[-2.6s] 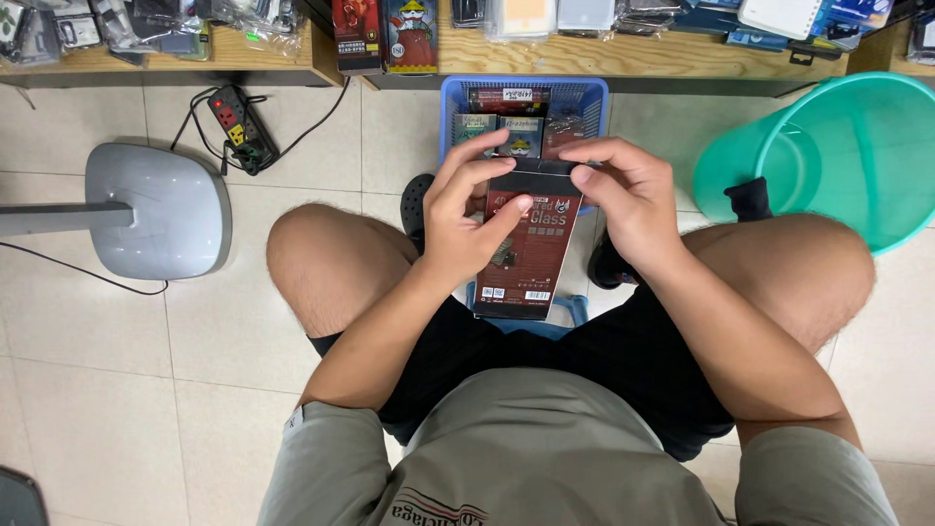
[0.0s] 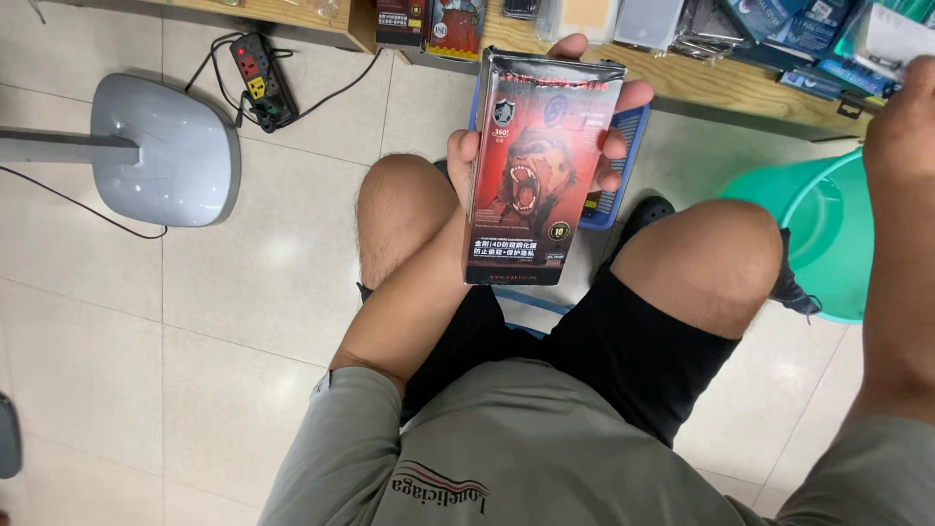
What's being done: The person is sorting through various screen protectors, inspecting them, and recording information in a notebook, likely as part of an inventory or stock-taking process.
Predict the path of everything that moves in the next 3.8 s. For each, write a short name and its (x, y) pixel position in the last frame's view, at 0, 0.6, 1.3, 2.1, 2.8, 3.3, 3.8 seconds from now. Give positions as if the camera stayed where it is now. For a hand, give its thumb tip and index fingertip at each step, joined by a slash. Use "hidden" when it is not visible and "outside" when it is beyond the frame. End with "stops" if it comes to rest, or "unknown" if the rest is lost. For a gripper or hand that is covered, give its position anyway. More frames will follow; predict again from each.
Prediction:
red gorilla screen protector box: (538, 168) (486, 249) (372, 268) (379, 252) (353, 316) (365, 299) (396, 266)
white spiral notebook: (894, 37) (840, 109) (588, 194) (577, 218) stops
clear and black ballpoint pen: hidden outside (672, 193) (651, 207) (659, 206) (656, 204) (654, 211)
left hand: (476, 143)/(580, 44) (404, 216)/(478, 105) (311, 236)/(335, 208) (332, 228)/(307, 180) (347, 217)/(379, 240) (357, 191)/(393, 262) (344, 231)/(342, 188)

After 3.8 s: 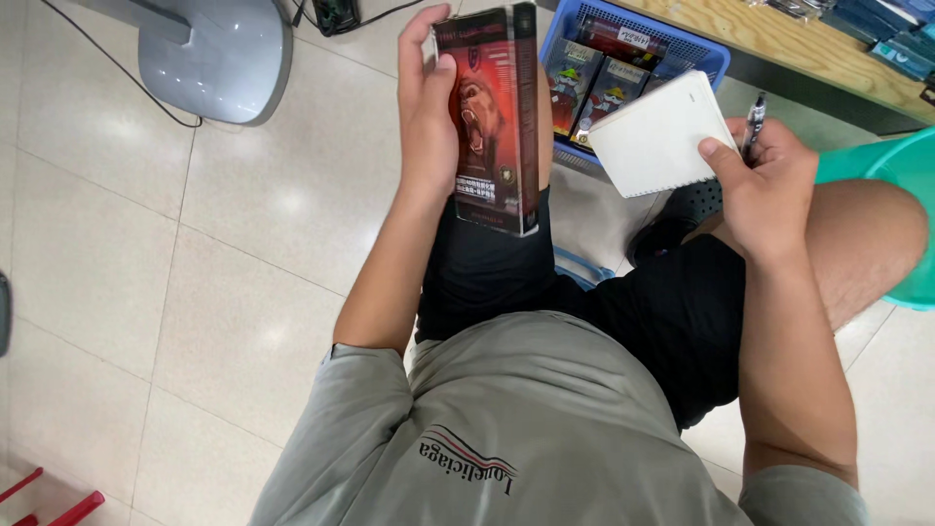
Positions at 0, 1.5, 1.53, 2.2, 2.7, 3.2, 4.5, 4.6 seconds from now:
red gorilla screen protector box: (491, 120) (465, 111) stops
white spiral notebook: (662, 134) (632, 161) (631, 159) (786, 100) (728, 144) (726, 154) (756, 105) (756, 107)
clear and black ballpoint pen: (752, 127) (663, 301) (644, 297) outside (863, 198) (794, 206) (755, 207) (757, 204)
left hand: (450, 64)/(454, 18) (570, 165)/(648, 156) (574, 150)/(656, 140) (680, 105)/(822, 89) (645, 144)/(724, 133) (637, 147)/(708, 153) (657, 84)/(739, 128) (657, 85)/(740, 129)
right hand: (707, 140)/(717, 133) (673, 256)/(679, 231) (660, 254)/(658, 233) outside (858, 175)/(827, 150) (710, 147)/(729, 148) (701, 142)/(702, 157) (701, 140)/(705, 156)

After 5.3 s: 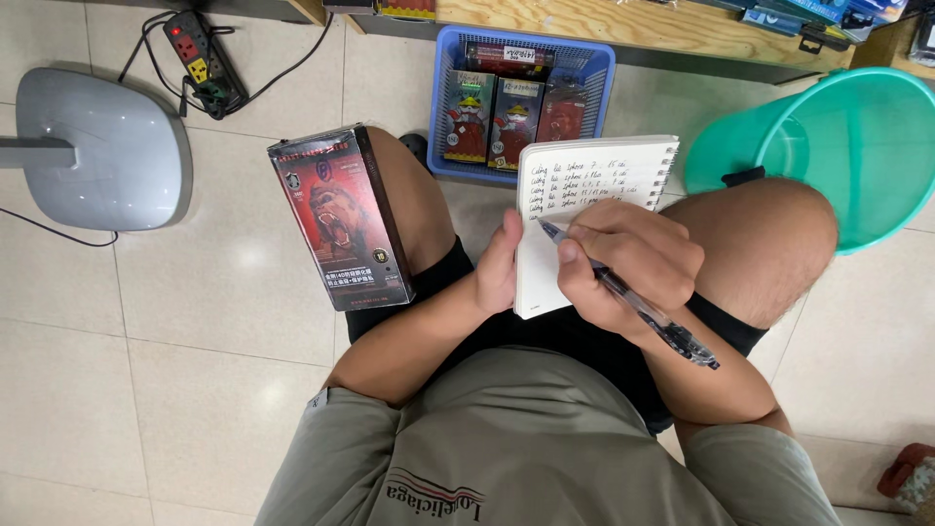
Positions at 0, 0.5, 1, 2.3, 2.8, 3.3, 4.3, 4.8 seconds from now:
clear and black ballpoint pen: (628, 294) (629, 296) (626, 296) (635, 288) (637, 288) (638, 287) (646, 283) (647, 283)
left hand: (507, 190)/(592, 210) (507, 193)/(589, 213) (506, 190)/(590, 213) (506, 202)/(585, 190) (507, 201)/(587, 187) (506, 203)/(585, 191) (503, 197)/(587, 179) (502, 198)/(584, 181)
right hand: (562, 236)/(573, 248) (563, 235)/(576, 251) (564, 238)/(574, 250) (568, 231)/(579, 242) (572, 229)/(583, 242) (569, 226)/(582, 244) (579, 223)/(588, 236) (580, 223)/(590, 240)

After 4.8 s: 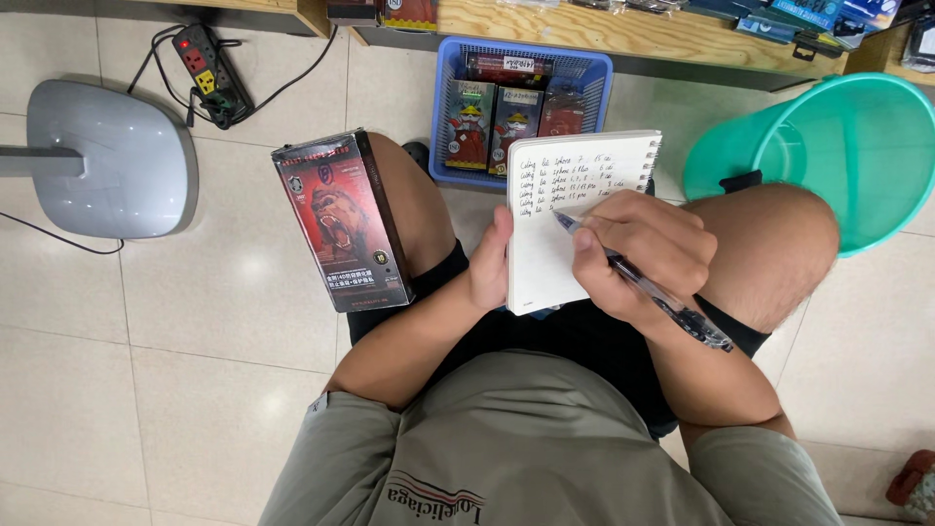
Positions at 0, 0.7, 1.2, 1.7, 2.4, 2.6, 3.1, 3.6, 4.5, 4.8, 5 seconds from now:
clear and black ballpoint pen: (641, 281) (642, 283) (646, 281) (649, 282) (651, 281) (653, 282) (667, 283) (659, 272) stops
left hand: (500, 202)/(581, 184) (501, 202)/(583, 184) (502, 198)/(583, 184) (504, 209)/(583, 191) (537, 253)/(584, 209) (535, 254)/(584, 211) (534, 256)/(584, 209) (534, 252)/(579, 206) (532, 252)/(577, 210) (531, 252)/(578, 215) (535, 246)/(582, 207)
right hand: (575, 222)/(586, 239) (579, 221)/(587, 239) (586, 216)/(595, 241) (588, 215)/(601, 247) (588, 219)/(599, 243) (588, 221)/(600, 243) (597, 217)/(611, 245) (592, 216)/(602, 230) stops

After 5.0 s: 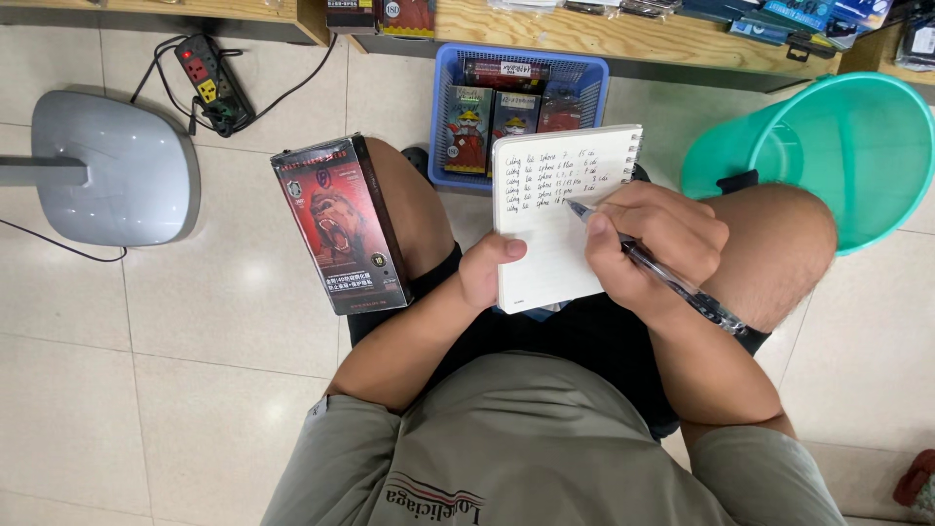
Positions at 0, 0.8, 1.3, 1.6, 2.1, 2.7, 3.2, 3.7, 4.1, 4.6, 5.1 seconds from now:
white spiral notebook: (562, 218) (564, 222) (562, 220) (561, 220) (560, 220) (559, 221) (558, 220) (537, 215) (518, 225) stops
clear and black ballpoint pen: (656, 267) (666, 282) (660, 274) (662, 272) (665, 271) (665, 274) (667, 276) (692, 265) (666, 271) (635, 271) (634, 271)
left hand: (530, 244)/(577, 205) (529, 252)/(570, 222) (530, 249)/(573, 219) (529, 243)/(571, 212) (527, 249)/(573, 216) (527, 241)/(572, 211) (520, 244)/(566, 211) (471, 183)/(546, 137) (441, 207)/(552, 121) (449, 210)/(555, 127) (451, 208)/(555, 128)
right hand: (589, 208)/(598, 228) (598, 213)/(610, 239) (596, 208)/(609, 238) (595, 209)/(606, 233) (600, 206)/(616, 240) (604, 201)/(619, 240) (607, 202)/(618, 236) (629, 214)/(621, 222) (590, 216)/(606, 230) (570, 211)/(581, 231) (571, 211)/(583, 233)

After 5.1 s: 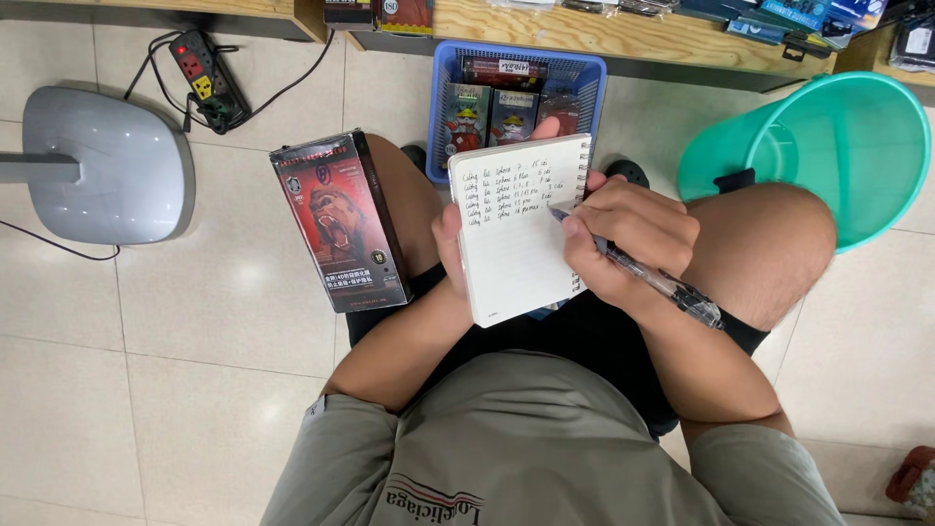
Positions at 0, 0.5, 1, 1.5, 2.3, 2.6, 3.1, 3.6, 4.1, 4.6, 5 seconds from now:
red gorilla screen protector box: (340, 222) (340, 222) (340, 222) (340, 222) (340, 222) (340, 222) (340, 222) (345, 220) (331, 23) outside outside
white spiral notebook: (523, 226) (523, 226) (522, 227) (523, 228) (525, 226) (534, 211) (517, 222) (887, 89) (855, 74) (836, 68) (912, 78)
clear and black ballpoint pen: (636, 269) (645, 263) (645, 261) (651, 263) (691, 252) (729, 207) (656, 213) outside (919, 197) (907, 162) hidden
left hand: (452, 206)/(556, 126) (451, 203)/(555, 125) (451, 203)/(556, 124) (453, 206)/(557, 127) (454, 204)/(556, 121) (474, 190)/(540, 116) (459, 239)/(460, 132) (439, 297)/(347, 233) (355, 116)/(317, 25) (416, 35)/outside (432, 34)/outside
right hand: (573, 210)/(585, 231) (580, 203)/(597, 229) (579, 201)/(598, 229) (582, 204)/(603, 233) (633, 197)/(637, 205) (677, 162)/(704, 181) (575, 184)/(564, 187) outside/(895, 132) (912, 111)/(870, 95) (891, 82)/(861, 78) outside/(931, 87)

